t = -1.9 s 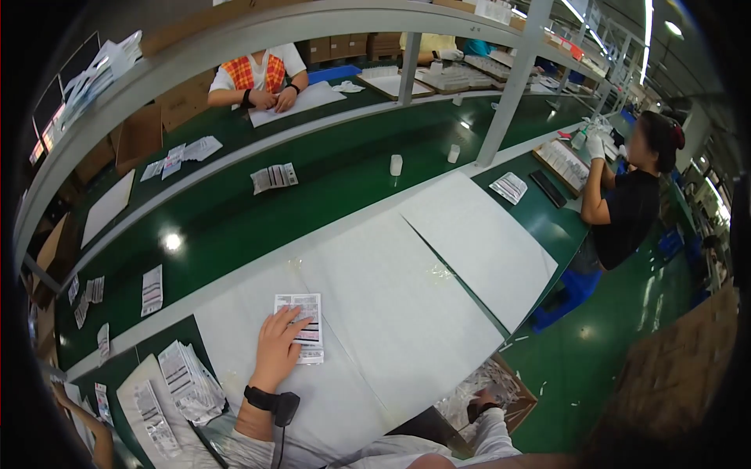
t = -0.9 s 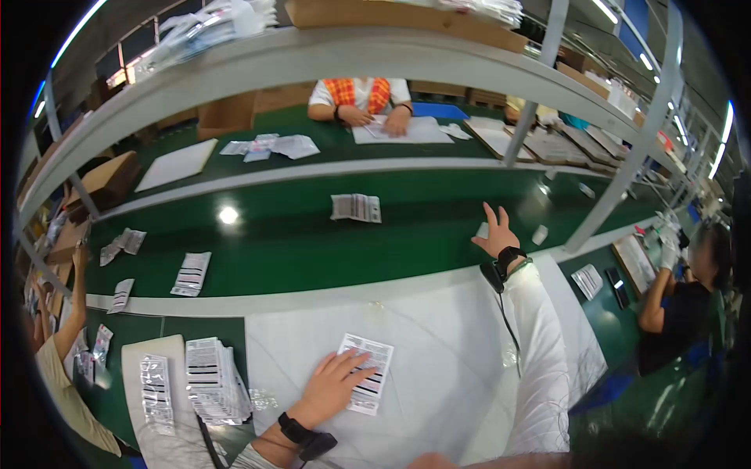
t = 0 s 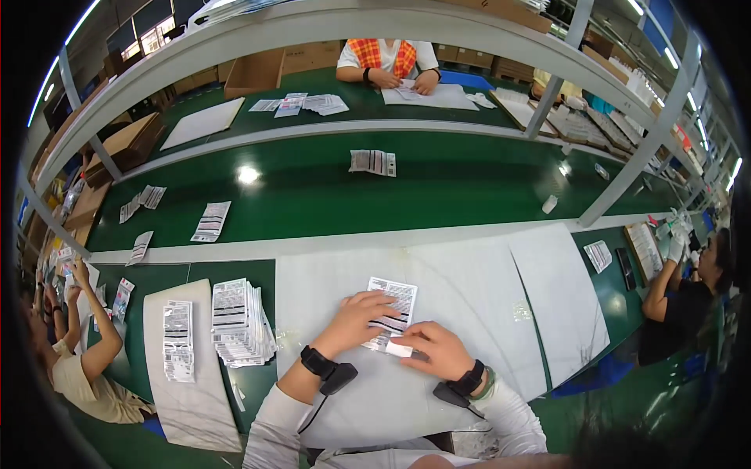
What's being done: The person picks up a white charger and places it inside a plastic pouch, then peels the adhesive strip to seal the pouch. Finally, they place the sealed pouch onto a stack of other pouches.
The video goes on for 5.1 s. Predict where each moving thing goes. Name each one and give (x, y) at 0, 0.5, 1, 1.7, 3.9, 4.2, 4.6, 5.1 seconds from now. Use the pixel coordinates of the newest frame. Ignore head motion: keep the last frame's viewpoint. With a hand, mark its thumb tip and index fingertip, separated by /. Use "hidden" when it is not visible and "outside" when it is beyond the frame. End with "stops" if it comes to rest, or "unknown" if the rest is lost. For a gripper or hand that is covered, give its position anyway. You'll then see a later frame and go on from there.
white charger: (400, 348) (394, 329) hidden hidden hidden hidden hidden hidden
left hand: (380, 330)/(396, 313) (393, 324)/(402, 313) (377, 305)/(384, 292) (355, 335)/(371, 321) (396, 348)/(411, 333) (367, 358)/(379, 343) (374, 356)/(388, 341) (369, 357)/(377, 322)
right hand: (405, 361)/(396, 340) (396, 333)/(402, 317) (403, 322)/(404, 309) (410, 332)/(401, 317) (529, 423)/(534, 424) (526, 408)/(530, 411) (522, 413)/(528, 411) (441, 323)/(413, 314)

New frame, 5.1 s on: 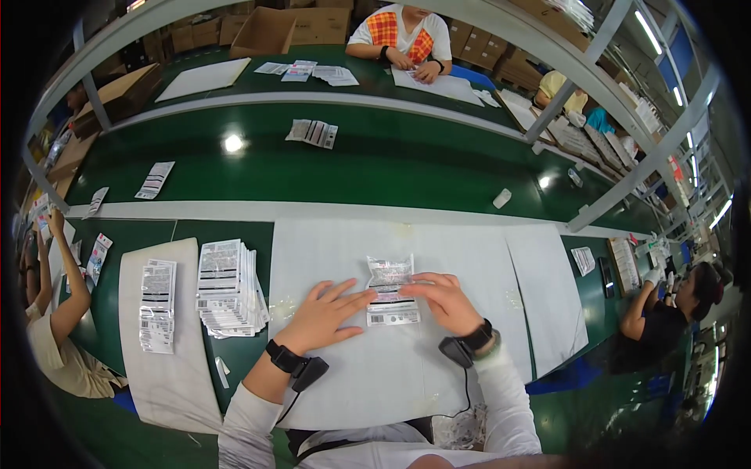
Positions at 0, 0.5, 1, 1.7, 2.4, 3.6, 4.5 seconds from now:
printed plastic pouch: (392, 291) (397, 289) (399, 290) (398, 272) (327, 148) stops
white charger: (501, 198) (501, 198) (501, 198) (501, 198) (501, 198) (501, 198) (443, 214)
left hand: (359, 332)/(371, 297) (361, 332)/(370, 300) (362, 313)/(366, 299) (266, 297)/(264, 274) (387, 307)/(393, 291) (369, 337)/(380, 326) (375, 303)/(387, 290)
right hand: (434, 303)/(409, 290) (431, 311)/(412, 292) (406, 313)/(405, 291) (400, 259)/(388, 222) (423, 284)/(428, 256) (397, 332)/(385, 269) (433, 231)/(435, 215)

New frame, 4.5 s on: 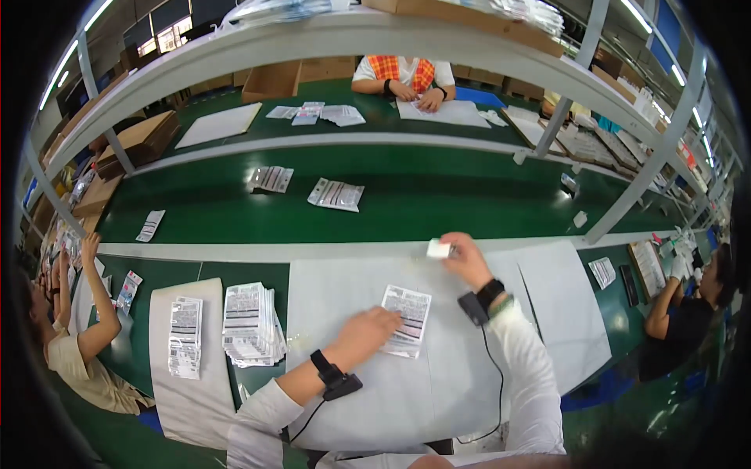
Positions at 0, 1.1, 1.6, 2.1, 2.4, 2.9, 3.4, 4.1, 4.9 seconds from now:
thin adhesive backing strip: hidden hidden hidden hidden (381, 344) (503, 428) hidden hidden hidden
left hand: (386, 336)/(397, 323) (396, 304)/(399, 297) (371, 344)/(382, 323) (368, 357)/(382, 338) (368, 348)/(382, 335) (368, 353)/(383, 342) (363, 355)/(378, 338) (376, 356)/(384, 326) (368, 334)/(369, 328)
right hand: (442, 263)/(443, 247) (409, 327)/(409, 314) (425, 340)/(415, 322) (396, 345)/(395, 334) (382, 349)/(387, 342) (511, 435)/(511, 439) (491, 423)/(496, 417) (446, 326)/(424, 316) (436, 335)/(433, 323)

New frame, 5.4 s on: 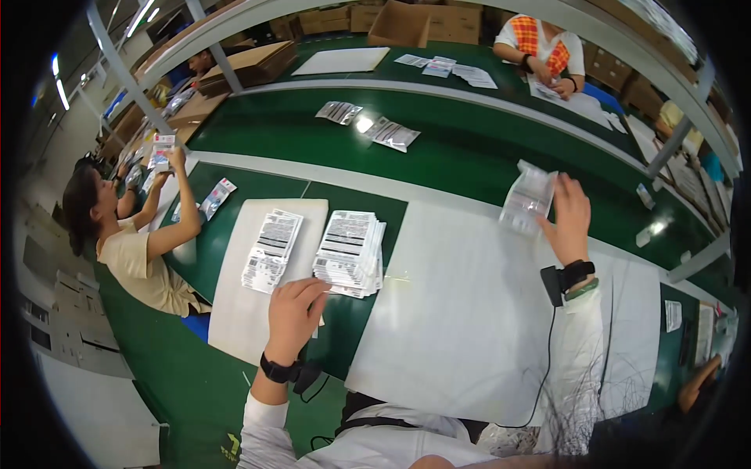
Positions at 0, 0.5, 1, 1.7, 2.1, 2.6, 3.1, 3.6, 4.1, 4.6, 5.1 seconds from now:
printed plastic pouch: (528, 199) (542, 150) stops
printed plastic pouch: (347, 244) (347, 244) (347, 244) (347, 244) (365, 253) (355, 256) (502, 275) (508, 303) (517, 300) stops
white charger: (643, 237) (643, 237) (643, 237) (643, 237) (643, 237) (643, 237) (643, 237) (643, 237) (643, 237) (643, 237) (612, 222)
left hand: (328, 299)/(330, 287) (359, 328)/(357, 323) (435, 338)/(437, 338) (334, 255)/(337, 233) (361, 259)/(368, 240) (354, 250)/(359, 239) (492, 290)/(498, 282) (488, 319)/(495, 311) (467, 338)/(488, 326) (483, 314)/(493, 304) (480, 306)/(495, 301)
right hand: (541, 223)/(545, 188) (495, 333)/(505, 298) (519, 450)/(508, 445) (506, 434)/(511, 434) (593, 438)/(594, 438) (548, 327)/(552, 327) (513, 277)/(510, 263) (497, 291)/(498, 261) (493, 345)/(491, 276) (542, 245)/(555, 205) (602, 223)/(611, 215)

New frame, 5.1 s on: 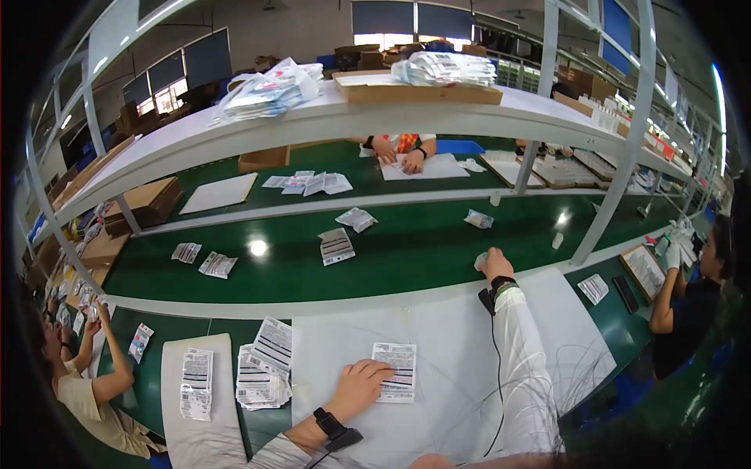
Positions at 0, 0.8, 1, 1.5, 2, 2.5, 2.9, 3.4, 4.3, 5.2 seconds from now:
printed plastic pouch: (394, 372) (397, 372) (397, 375) (392, 368) (391, 364) (389, 365) (379, 361) (388, 364) (404, 373) (410, 367)
white charger: (481, 261) (397, 389) (395, 392) (388, 381) hidden hidden hidden hidden hidden hidden
left hand: (379, 386)/(391, 376) (383, 388)/(394, 378) (389, 385)/(396, 376) (394, 384)/(401, 373) (391, 377)/(404, 366) (389, 361)/(391, 354) (370, 352)/(368, 346) (377, 367)/(379, 357) (372, 394)/(387, 383) (383, 412)/(394, 393)
right hand: (483, 264)/(490, 251) (414, 399)/(410, 382) (407, 417)/(406, 399) (400, 399)/(407, 377) (401, 381)/(407, 362) (392, 368)/(394, 350) (384, 374)/(383, 361) (400, 372)/(390, 360) (428, 384)/(417, 377) (396, 403)/(399, 396)

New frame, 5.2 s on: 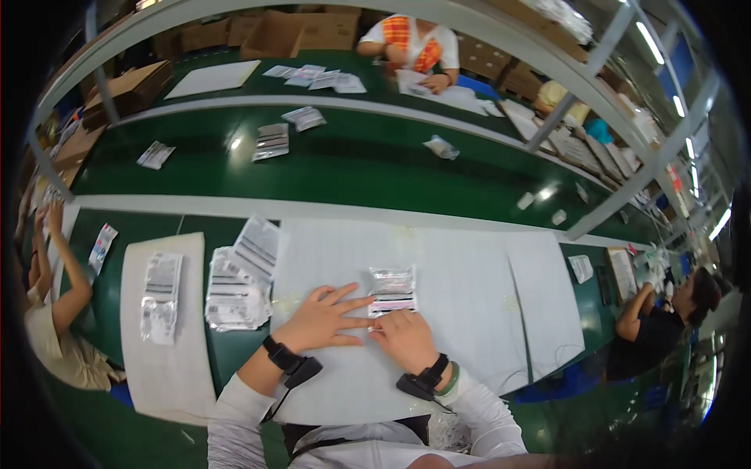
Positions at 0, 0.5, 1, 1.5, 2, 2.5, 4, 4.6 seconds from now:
printed plastic pouch: (393, 297) (393, 298) (392, 300) (398, 301) (393, 300) (391, 299) (385, 185) (385, 185)
printed plastic pouch: (257, 246) (257, 246) (257, 246) (257, 246) (257, 246) (257, 246) (386, 284) (385, 286)
thin adhesive backing strip: hidden (363, 330) (486, 399) hidden hidden hidden hidden hidden
left hand: (359, 345)/(374, 324) (352, 339)/(365, 321) (353, 339)/(367, 323) (359, 328)/(370, 305) (367, 327)/(370, 305) (361, 319)/(367, 308) (373, 311)/(380, 295) (381, 304)/(382, 294)
right hand: (372, 335)/(377, 327) (367, 333)/(373, 323) (491, 395)/(497, 396) (428, 310)/(427, 304) (414, 325)/(404, 305) (425, 313)/(425, 303) (406, 278)/(407, 260) (383, 287)/(369, 268)

